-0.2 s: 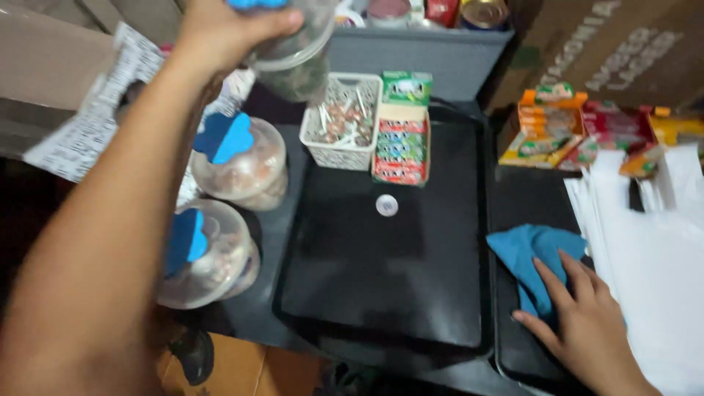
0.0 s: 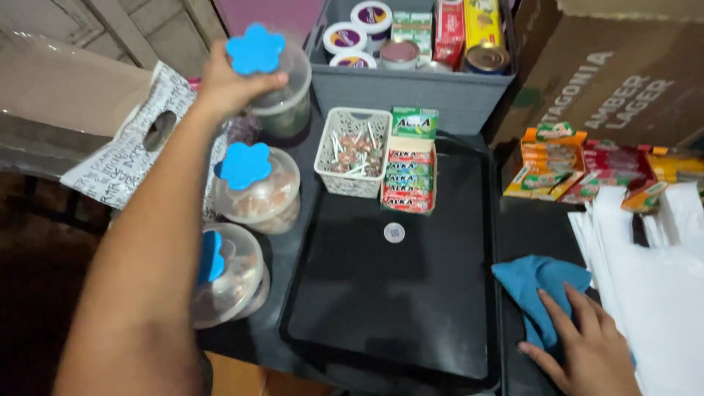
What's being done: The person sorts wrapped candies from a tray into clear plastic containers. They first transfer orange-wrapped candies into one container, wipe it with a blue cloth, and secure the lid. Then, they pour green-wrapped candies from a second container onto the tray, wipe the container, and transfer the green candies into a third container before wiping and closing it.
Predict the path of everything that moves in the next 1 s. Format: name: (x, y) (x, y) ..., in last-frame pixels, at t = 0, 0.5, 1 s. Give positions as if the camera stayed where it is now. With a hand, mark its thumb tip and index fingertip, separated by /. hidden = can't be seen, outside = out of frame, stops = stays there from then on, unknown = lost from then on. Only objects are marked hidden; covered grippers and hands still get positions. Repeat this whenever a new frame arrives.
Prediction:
clear plastic container of green candies with blue flower lid: (275, 88) (283, 121) (293, 122)
left hand: (282, 82)/(242, 49) (288, 115)/(254, 93) (295, 121)/(257, 94)

